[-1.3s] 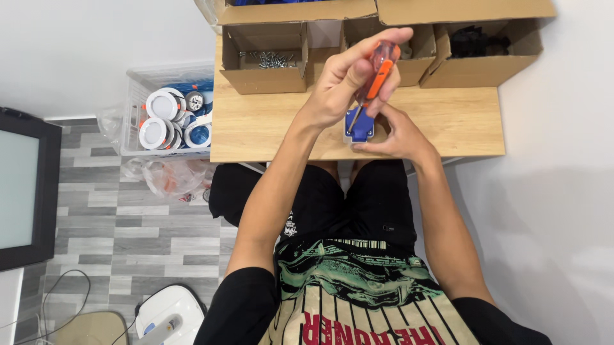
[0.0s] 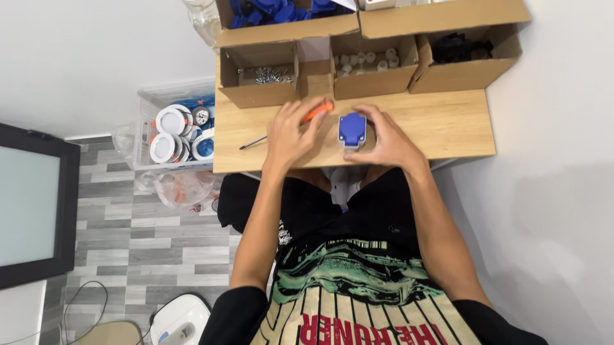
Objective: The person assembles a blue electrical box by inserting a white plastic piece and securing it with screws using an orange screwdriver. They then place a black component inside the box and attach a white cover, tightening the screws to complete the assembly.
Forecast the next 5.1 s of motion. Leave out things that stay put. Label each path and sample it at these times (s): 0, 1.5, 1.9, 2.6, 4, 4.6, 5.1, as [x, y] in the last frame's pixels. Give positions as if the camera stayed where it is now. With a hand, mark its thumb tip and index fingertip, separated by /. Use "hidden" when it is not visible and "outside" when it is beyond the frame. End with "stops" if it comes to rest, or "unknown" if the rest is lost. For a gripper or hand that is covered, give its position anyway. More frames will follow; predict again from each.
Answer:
assembled blue and white socket box: [352, 131] [359, 124] [353, 122] [351, 123] [352, 112] stops
left hand: [324, 113]/[326, 98] [336, 126]/[335, 98] [345, 141]/[340, 108] [346, 134]/[340, 102] [351, 133]/[346, 106] [352, 139]/[339, 99] [349, 134]/[340, 102]
right hand: [346, 162]/[352, 108] [357, 141]/[362, 111] [355, 138]/[362, 97] [353, 146]/[356, 112] [354, 129]/[364, 93] [351, 136]/[360, 111] [348, 149]/[362, 99]

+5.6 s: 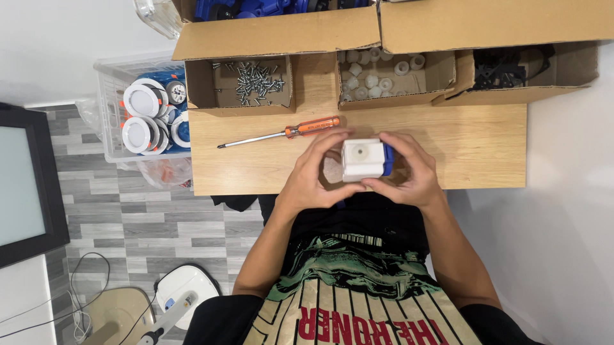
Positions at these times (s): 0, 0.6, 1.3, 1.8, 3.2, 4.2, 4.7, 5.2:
assembled blue and white socket box: [366, 159] [359, 161] [321, 177] [120, 146] hidden hidden hidden hidden
blue socket cover with black core: hidden hidden hidden hidden hidden outside [340, 172] [370, 173]
left hand: [363, 188]/[345, 132] [357, 184]/[354, 151] [340, 193]/[314, 150] [151, 146]/[95, 135] outside outside [356, 187]/[332, 180] [386, 193]/[363, 176]
right hand: [362, 176]/[382, 134] [363, 184]/[374, 135] [364, 183]/[388, 129] [365, 177]/[383, 127] [362, 176]/[360, 154] [367, 170]/[365, 154] [484, 96]/[473, 87] [508, 41]/[514, 41]

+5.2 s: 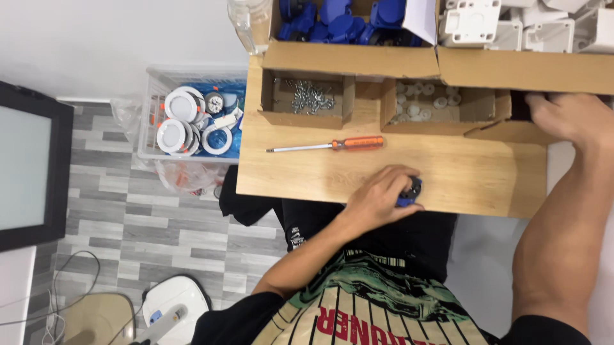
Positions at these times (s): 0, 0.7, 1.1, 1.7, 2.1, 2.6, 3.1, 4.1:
blue socket cover with black core: [409, 191] [408, 187] [413, 188] [418, 182] [418, 183] [413, 183] stops
black rubber gasket: hidden hidden [572, 126] [427, 195] [421, 190] [415, 183] [412, 183] [410, 185]
left hand: [422, 211]/[403, 192] [420, 209]/[406, 190] [415, 206]/[410, 184] [408, 198]/[422, 196] [411, 196]/[416, 192] [408, 186]/[413, 187] [406, 187]/[409, 187] [402, 193]/[405, 191]
right hand: [533, 94]/[536, 96] [530, 106]/[532, 100] [577, 134]/[581, 133] [440, 197]/[448, 186] [427, 196]/[433, 189] [423, 185]/[423, 184] [422, 185]/[421, 184] [417, 190]/[418, 187]

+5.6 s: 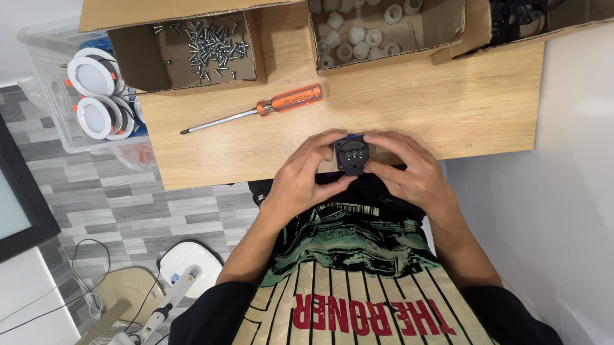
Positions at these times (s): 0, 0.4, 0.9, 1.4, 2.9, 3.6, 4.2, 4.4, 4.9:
blue socket cover with black core: [351, 153] [354, 155] [358, 160] [354, 162] [305, 150] [287, 148] [316, 162] [339, 161] [345, 157]
black rubber gasket: [351, 156] [354, 159] [358, 164] [354, 167] [306, 154] [290, 148] hidden hidden hidden
left hand: [354, 173]/[334, 161] [355, 172]/[337, 165] [359, 176]/[352, 148] [339, 166]/[342, 160] [322, 180]/[293, 126] [302, 174]/[270, 123] [335, 181]/[324, 146] [365, 173]/[348, 143] [363, 173]/[355, 136]
right hand: [364, 162]/[364, 164] [379, 150]/[371, 138] [373, 148]/[368, 145] [368, 157]/[364, 156] unknown

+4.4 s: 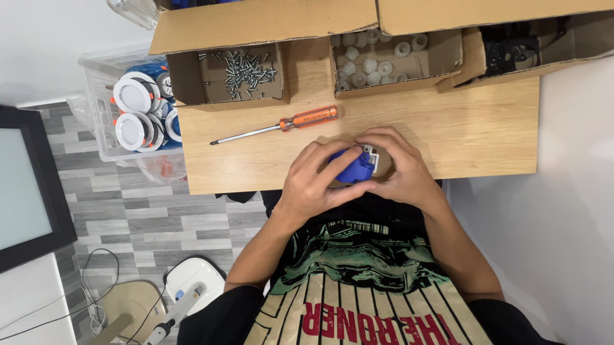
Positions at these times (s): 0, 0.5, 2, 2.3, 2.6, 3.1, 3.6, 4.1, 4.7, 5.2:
blue socket cover with black core: [353, 166] [359, 162] [358, 165] [358, 166] [357, 167] [355, 167] [346, 166] [346, 171] [347, 176] [348, 176]
white plastic housing: [367, 160] [369, 158] [344, 177] [343, 177] [341, 178] [344, 178] [355, 155] [357, 157] stops
white plastic cable gland: hidden hidden hidden hidden [400, 64] [409, 140] [376, 161] [375, 165] stops
left hand: [376, 178]/[362, 149] [374, 178]/[368, 144] [367, 183]/[360, 151] [367, 183]/[360, 150] [366, 183]/[360, 152] [365, 181]/[358, 150] [364, 179]/[345, 148] [364, 182]/[347, 155] [364, 184]/[346, 163] [365, 186]/[349, 160]
right hand: [350, 185]/[359, 139] [353, 181]/[363, 138] [369, 47]/[382, 54] [364, 52]/[370, 46] [387, 78]/[384, 63] [409, 147]/[409, 127] [379, 164]/[376, 154] [373, 169]/[373, 166] [370, 170]/[373, 161] [371, 179]/[377, 158]

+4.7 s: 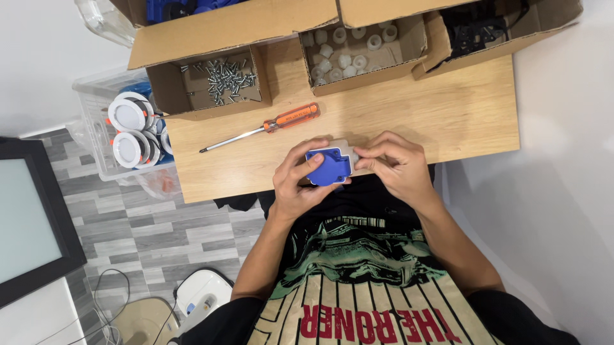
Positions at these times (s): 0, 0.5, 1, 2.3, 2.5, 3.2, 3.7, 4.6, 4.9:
orange screwdriver: [262, 128] [262, 128] [262, 128] [287, 74] [261, 59] [238, 63] [355, 100] [421, 236] [418, 270]
blue socket cover with black core: [328, 167] [329, 166] [328, 170] [340, 159] stops
white plastic housing: [339, 149] [339, 149] [337, 146] [342, 169] [339, 166] [336, 162] [338, 152] stops
small metal screw: hidden hidden hidden hidden hidden hidden [234, 119] [299, 198] [315, 196]
left hand: [348, 174]/[327, 154] [348, 175]/[329, 151] [340, 177]/[326, 161] [352, 176]/[333, 147] [348, 171]/[330, 143] [348, 172]/[330, 140] [270, 147]/[248, 130] [305, 196]/[297, 197] [321, 193]/[314, 194]
right hand: [354, 160]/[356, 151] [356, 169]/[360, 147] [359, 150]/[353, 152] [351, 67]/[355, 57] [272, 60]/[266, 64] [243, 71]/[231, 64] [475, 93]/[474, 63] [575, 266]/[599, 221] [531, 282]/[597, 265]

